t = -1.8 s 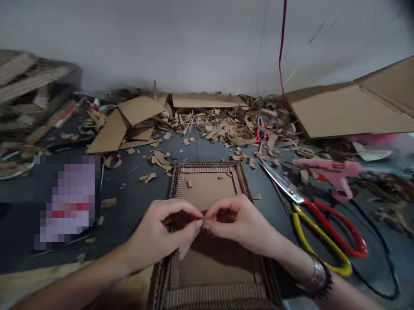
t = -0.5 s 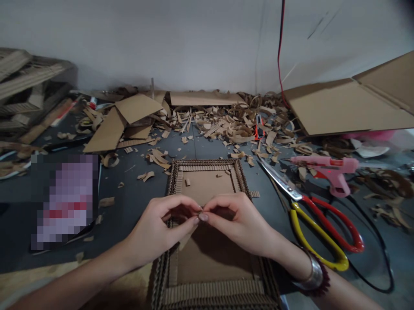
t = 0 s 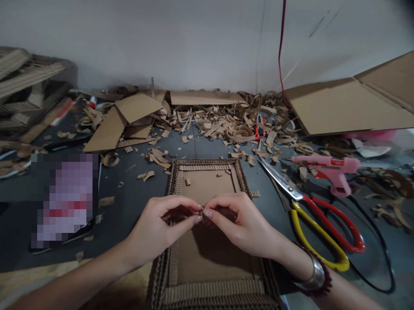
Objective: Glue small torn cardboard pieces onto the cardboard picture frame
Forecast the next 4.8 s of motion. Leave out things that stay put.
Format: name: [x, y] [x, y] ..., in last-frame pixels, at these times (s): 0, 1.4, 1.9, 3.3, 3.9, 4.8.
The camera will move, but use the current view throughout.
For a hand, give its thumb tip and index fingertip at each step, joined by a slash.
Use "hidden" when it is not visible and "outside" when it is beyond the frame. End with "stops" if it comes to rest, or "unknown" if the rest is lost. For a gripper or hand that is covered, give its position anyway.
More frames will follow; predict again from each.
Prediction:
small torn cardboard strip: [201, 215] [192, 232] [190, 230] [200, 228] [200, 227] [199, 236]
left hand: [201, 218]/[203, 216] [196, 214]/[206, 218] [196, 211]/[199, 217] [198, 215]/[198, 215] [198, 214]/[199, 215] [195, 222]/[195, 225]
right hand: [205, 211]/[202, 224] [200, 218]/[201, 224] [199, 217]/[198, 222] [201, 214]/[200, 213] [202, 213]/[200, 212] [200, 220]/[205, 221]

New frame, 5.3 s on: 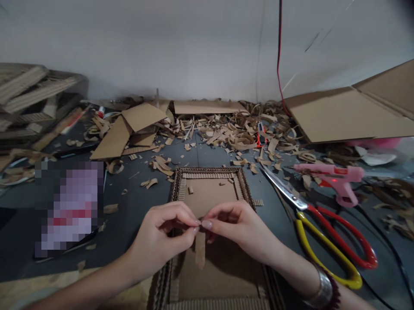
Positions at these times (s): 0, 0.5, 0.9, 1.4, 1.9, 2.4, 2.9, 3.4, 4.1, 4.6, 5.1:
small torn cardboard strip: [201, 244] [200, 243] [200, 243] [202, 242] [207, 239] [205, 240] [201, 232] [206, 237] stops
left hand: [196, 226]/[197, 235] [196, 225]/[200, 234] [196, 227]/[201, 233] [200, 227]/[202, 225] [200, 223]/[204, 222] [198, 221]/[205, 223] [199, 220]/[203, 222] [197, 220]/[204, 225] stops
right hand: [200, 227]/[202, 229] [200, 235]/[200, 229] [200, 235]/[201, 231] [203, 230]/[202, 231] [203, 222]/[202, 231] [206, 222]/[201, 228] [208, 221]/[200, 224] [209, 220]/[201, 225] [208, 219]/[201, 223] [205, 216]/[207, 236] [205, 219]/[204, 233]

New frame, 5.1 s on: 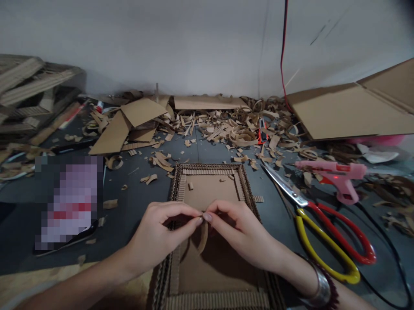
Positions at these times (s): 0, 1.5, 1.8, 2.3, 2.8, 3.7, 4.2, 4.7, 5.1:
small torn cardboard strip: [204, 232] [204, 227] [204, 226] [204, 228] [201, 227] [202, 221] [201, 224] [204, 228] [205, 221]
right hand: [205, 215]/[203, 228] [203, 218]/[202, 221] [202, 216]/[203, 221] [201, 215]/[200, 226] [202, 217]/[199, 225] [200, 218]/[198, 222] [201, 221]/[194, 222] [205, 223]/[206, 230] [207, 220]/[207, 223]

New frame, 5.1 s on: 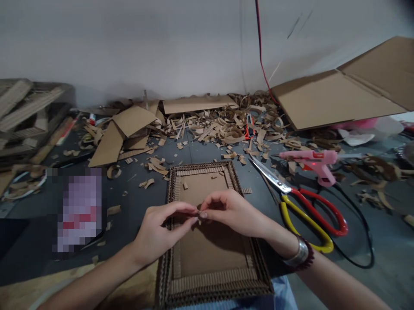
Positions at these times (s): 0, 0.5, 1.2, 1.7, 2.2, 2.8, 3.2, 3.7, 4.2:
small torn cardboard strip: [199, 216] [196, 215] [192, 221] [190, 222] [191, 222] [192, 223] [191, 222] [191, 219] [191, 215]
left hand: [194, 220]/[198, 215] [202, 228]/[201, 211] [196, 221]/[201, 217] [196, 221]/[201, 217] [194, 222]/[199, 219] [194, 224]/[201, 219] [193, 222]/[199, 218] [192, 219]/[199, 215] [190, 214]/[196, 211]
right hand: [199, 215]/[200, 218] [195, 213]/[199, 212] [193, 220]/[193, 220] [195, 222]/[187, 222] [194, 224]/[191, 223] [190, 224]/[187, 233] [188, 221]/[186, 233] [189, 218]/[188, 224] [189, 213]/[187, 221]

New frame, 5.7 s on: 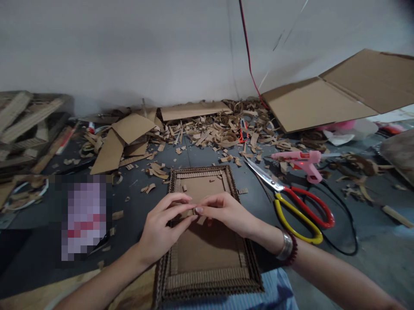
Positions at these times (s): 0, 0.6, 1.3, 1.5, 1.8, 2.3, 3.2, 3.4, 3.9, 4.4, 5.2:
small torn cardboard strip: [195, 212] [194, 212] [193, 214] [196, 213] [194, 213] [198, 212] [197, 221] [197, 219] [192, 206] [193, 206] [196, 211]
pink hot glue gun: [302, 161] [302, 161] [302, 161] [302, 161] [302, 161] [302, 161] [302, 161] [302, 161] [302, 161] [309, 157] [249, 196]
right hand: [195, 211]/[192, 217] [197, 214]/[195, 214] [196, 215]/[193, 217] [199, 213]/[191, 217] [198, 214]/[195, 216] [197, 215]/[203, 218] [194, 218]/[199, 220] [196, 215]/[199, 219] [261, 196]/[259, 197] [307, 164]/[317, 167] [246, 203]/[260, 215]

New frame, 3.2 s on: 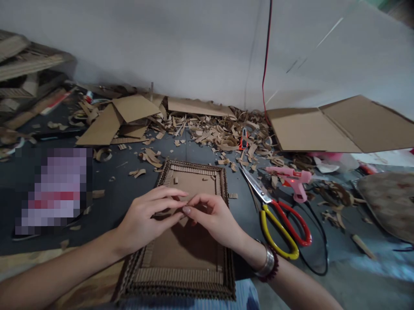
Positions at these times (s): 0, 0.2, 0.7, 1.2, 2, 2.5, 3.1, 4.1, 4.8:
small torn cardboard strip: [184, 214] [184, 213] [181, 198] [182, 199] [184, 205] [182, 205] [184, 206] [183, 203] [185, 206]
pink hot glue gun: [292, 179] [292, 179] [292, 179] [301, 176] [240, 200] [238, 199] [273, 181] [291, 185] [291, 185]
left hand: [182, 209]/[187, 208] [182, 208]/[187, 207] [180, 202]/[182, 201] [181, 205]/[185, 201] [182, 208]/[185, 206] [182, 209]/[186, 205] [182, 212]/[186, 208] [182, 208]/[185, 202] [182, 210]/[185, 206]
right hand: [182, 210]/[185, 214] [184, 208]/[185, 213] [253, 202]/[250, 202] [297, 182]/[305, 187] [236, 206]/[247, 221] [237, 208]/[244, 222] [261, 189]/[266, 196] [210, 201]/[208, 202] [182, 206]/[184, 206]

